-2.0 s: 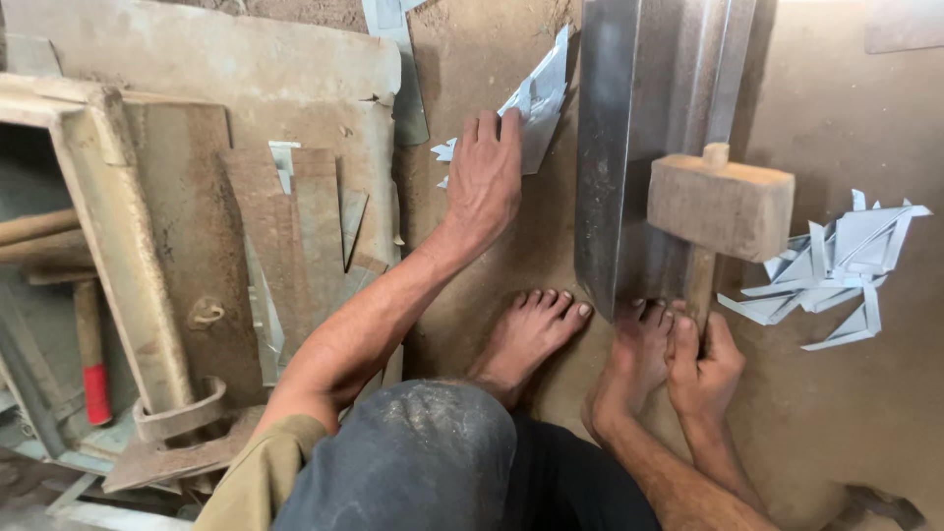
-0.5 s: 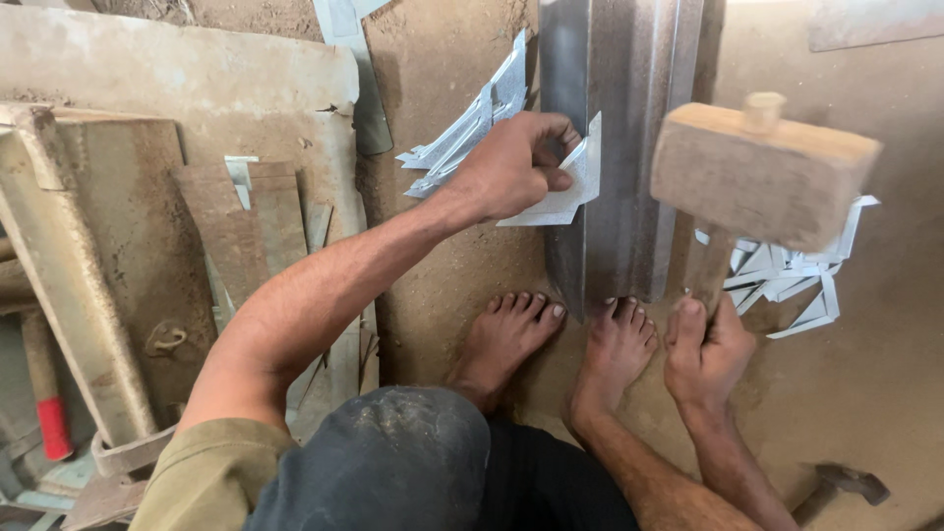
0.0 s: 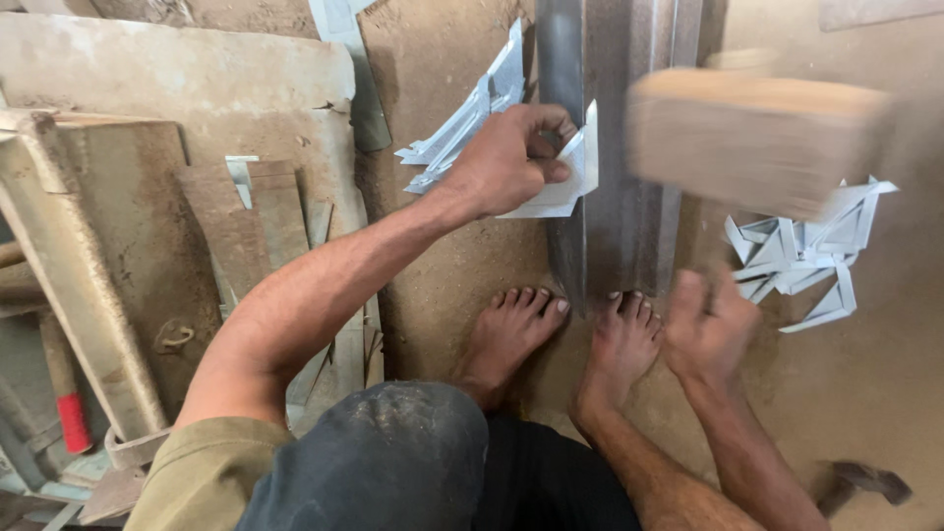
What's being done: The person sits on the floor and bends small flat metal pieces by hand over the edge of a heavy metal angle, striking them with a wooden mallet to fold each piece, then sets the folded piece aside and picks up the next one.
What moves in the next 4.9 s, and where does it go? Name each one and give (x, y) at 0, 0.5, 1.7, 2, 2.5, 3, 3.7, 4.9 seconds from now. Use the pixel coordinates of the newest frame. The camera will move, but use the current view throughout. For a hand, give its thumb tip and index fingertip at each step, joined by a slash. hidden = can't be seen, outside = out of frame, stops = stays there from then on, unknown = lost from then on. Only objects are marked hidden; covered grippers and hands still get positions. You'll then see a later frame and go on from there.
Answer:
wooden mallet: (752, 143) (893, 444) (876, 148) (776, 184) (888, 152) (914, 186) (757, 184) (770, 209)
triangular sheet metal piece: (571, 176) (573, 173) (570, 160) (583, 161) (659, 132) (656, 137) (665, 294) (568, 142)
left hand: (567, 172)/(573, 151) (567, 170)/(572, 154) (565, 175)/(545, 154) (590, 224)/(565, 201) (646, 108)/(635, 94) (637, 111)/(623, 88) (618, 305)/(643, 280) (542, 135)/(555, 137)
right hand: (693, 271)/(691, 282) (827, 418)/(789, 364) (728, 281)/(680, 297) (689, 300)/(663, 315) (755, 294)/(781, 261) (760, 306)/(782, 271) (661, 319)/(683, 288) (697, 321)/(695, 317)

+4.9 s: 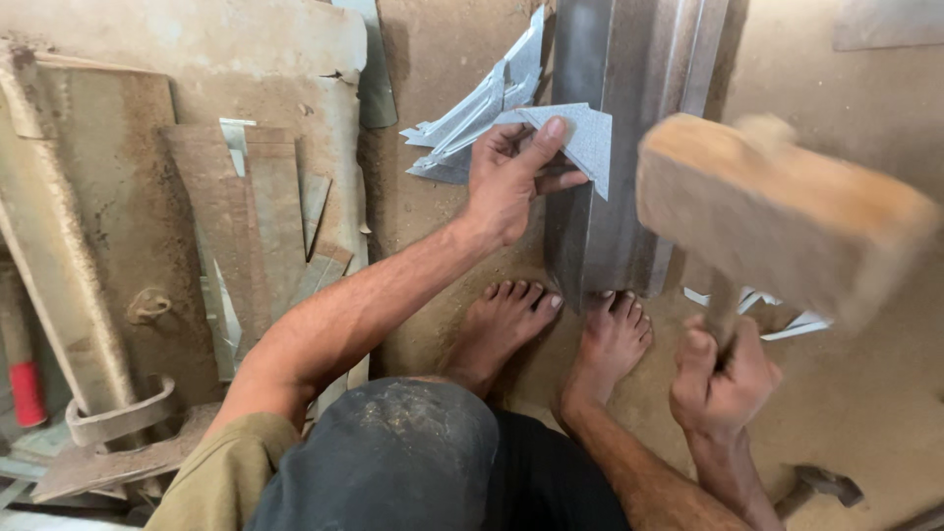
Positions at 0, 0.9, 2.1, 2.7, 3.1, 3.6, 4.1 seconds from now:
wooden mallet: (779, 218) (927, 359) (844, 153) (942, 190) (819, 192) (769, 173) (820, 217)
triangular sheet metal piece: (580, 137) (579, 138) (574, 132) (584, 131) (662, 126) (663, 164) (668, 163)
left hand: (554, 127)/(567, 131) (557, 125)/(565, 126) (553, 119)/(552, 113) (582, 145)/(558, 108) (626, 154)/(620, 128) (611, 209)/(622, 195) (608, 205)/(621, 186)
right hand: (691, 324)/(688, 320) (701, 330)/(696, 324) (708, 284)/(674, 301) (707, 292)/(663, 300) (714, 292)/(690, 300) (717, 301)/(718, 277) (728, 304)/(727, 284)

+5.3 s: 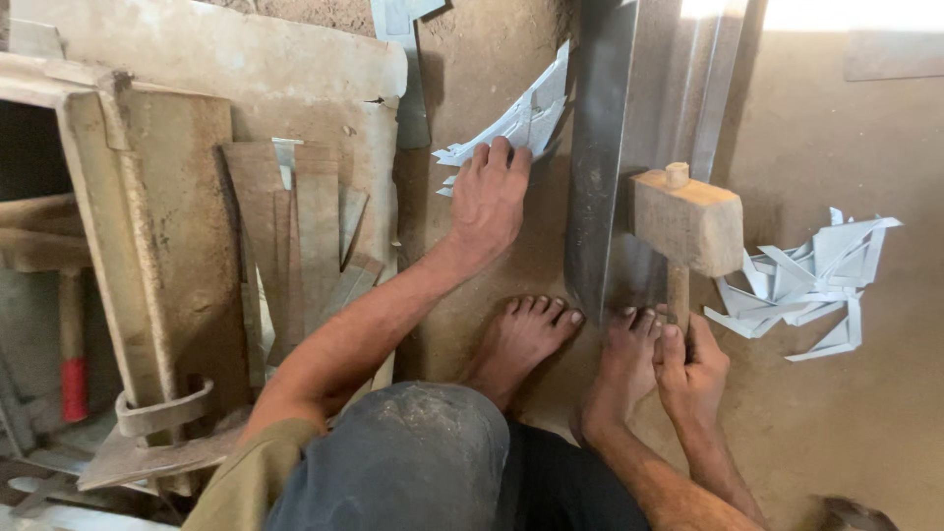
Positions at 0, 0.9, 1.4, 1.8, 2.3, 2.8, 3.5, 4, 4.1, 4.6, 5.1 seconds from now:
wooden mallet: (684, 221) (834, 233) (794, 206) (902, 379) (722, 205) (922, 280) (760, 216) (839, 210) (875, 188) (858, 202) (831, 205)
triangular sheet metal piece: hidden (603, 203) (604, 199) (604, 201) (598, 201) (595, 195) (595, 195) (705, 161) (682, 162) (679, 158) (669, 158)
left hand: (515, 179)/(522, 153) (592, 204)/(604, 177) (592, 201)/(607, 177) (594, 202)/(604, 176) (590, 200)/(594, 180) (588, 198)/(582, 181) (596, 194)/(569, 188) (680, 143)/(691, 128) (675, 127)/(671, 106) (675, 131)/(672, 88) (666, 127)/(666, 84)
right hand: (669, 324)/(662, 311) (749, 353)/(725, 344) (726, 326)/(705, 339) (783, 371)/(761, 367) (712, 333)/(695, 322) (722, 322)/(679, 332) (683, 309)/(654, 330) (755, 335)/(752, 320) (781, 334)/(780, 311) (755, 325)/(758, 303) (727, 325)/(738, 305)

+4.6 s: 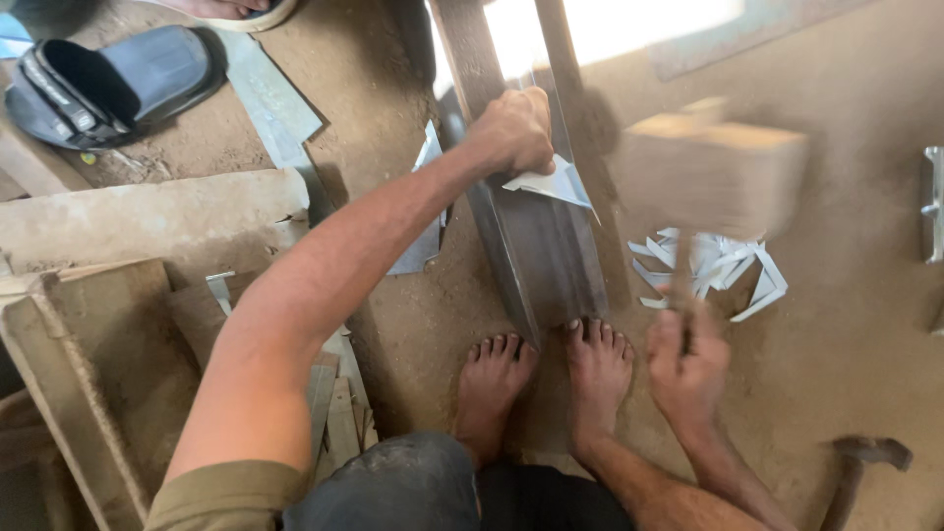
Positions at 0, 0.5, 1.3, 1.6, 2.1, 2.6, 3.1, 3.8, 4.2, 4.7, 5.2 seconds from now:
wooden mallet: (711, 177) (698, 183) (660, 194) (643, 216) (635, 224) (635, 224) (708, 229) (638, 224) (714, 196) (777, 301) (669, 160)
triangular sheet metal piece: (561, 184) (556, 186) (548, 180) (550, 179) (579, 313) (480, 191) (486, 200) stops
left hand: (547, 165)/(532, 132) (540, 163)/(530, 129) (533, 160)/(534, 150) (536, 158)/(535, 146) (554, 353)/(554, 324) (468, 199)/(464, 193) (463, 197)/(468, 192) (465, 205)/(464, 201) (465, 205)/(465, 201) (466, 203)/(467, 199) (467, 202)/(466, 192)
right hand: (669, 309)/(667, 287) (653, 314)/(660, 293) (658, 325)/(666, 300) (653, 317)/(673, 294) (592, 339)/(581, 332) (644, 288)/(673, 255) (669, 324)/(672, 308) (630, 325)/(633, 324) (659, 317)/(643, 312) (654, 323)/(639, 328) (635, 284)/(621, 313)

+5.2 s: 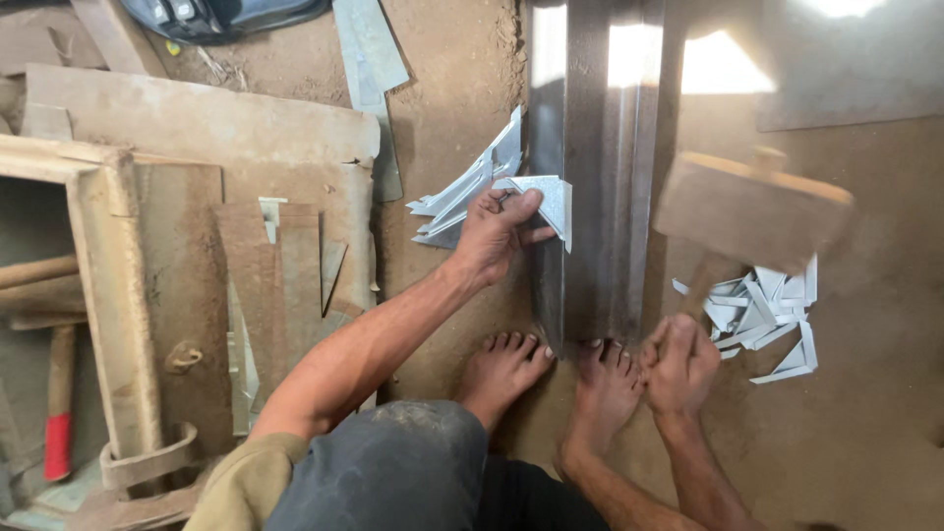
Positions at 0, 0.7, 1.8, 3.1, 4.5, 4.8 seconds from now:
wooden mallet: (752, 211) (742, 215) (767, 241) (693, 231) hidden (649, 227)
triangular sheet metal piece: (550, 201) (552, 202) (656, 194) (625, 206) hidden hidden
left hand: (533, 196)/(534, 187) (552, 206)/(531, 182) (605, 211)/(624, 183) (592, 250)/(607, 226) (465, 232)/(466, 207) (519, 234)/(523, 213)
right hand: (674, 321)/(649, 346) (660, 327)/(643, 339) (693, 331)/(677, 326) (680, 343)/(711, 319) unknown

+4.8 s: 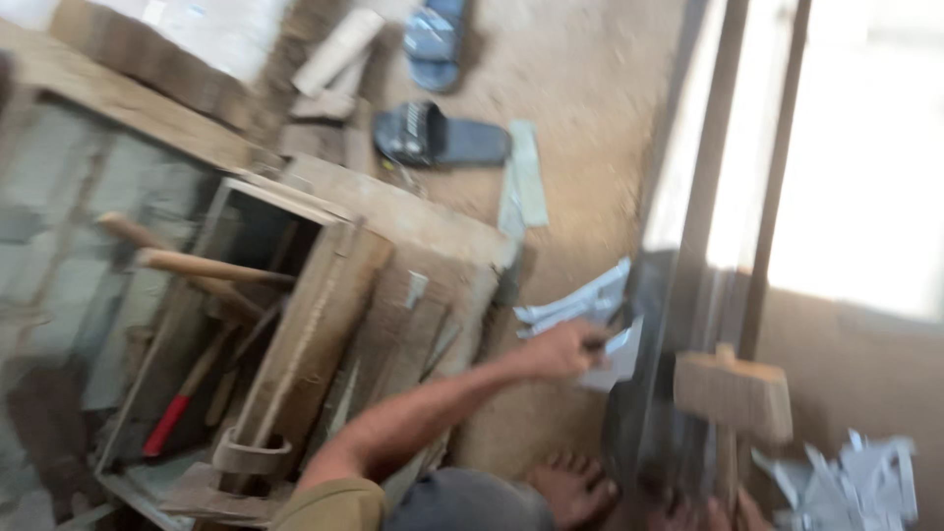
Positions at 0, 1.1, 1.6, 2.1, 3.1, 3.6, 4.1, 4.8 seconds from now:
wooden mallet: (732, 395) (848, 439) (808, 415) (758, 406) (739, 397) (874, 430) (850, 461) (805, 404)
triangular sheet metal piece: (617, 358) (641, 372) (642, 374) (643, 373) (636, 371) (641, 366) (744, 390) (706, 366)
left hand: (607, 368)/(613, 351) (637, 372)/(649, 353) (636, 373)/(650, 352) (640, 371)/(655, 341) (634, 374)/(630, 359) (635, 375)/(616, 357) (714, 369)/(716, 355) (696, 344)/(693, 328)
right hand: (714, 493)/(736, 467) outside/(766, 518) (755, 516)/(744, 530) (726, 509)/(737, 526) (703, 494)/(692, 527) (756, 513)/(714, 515) outside (760, 529)/(774, 507)

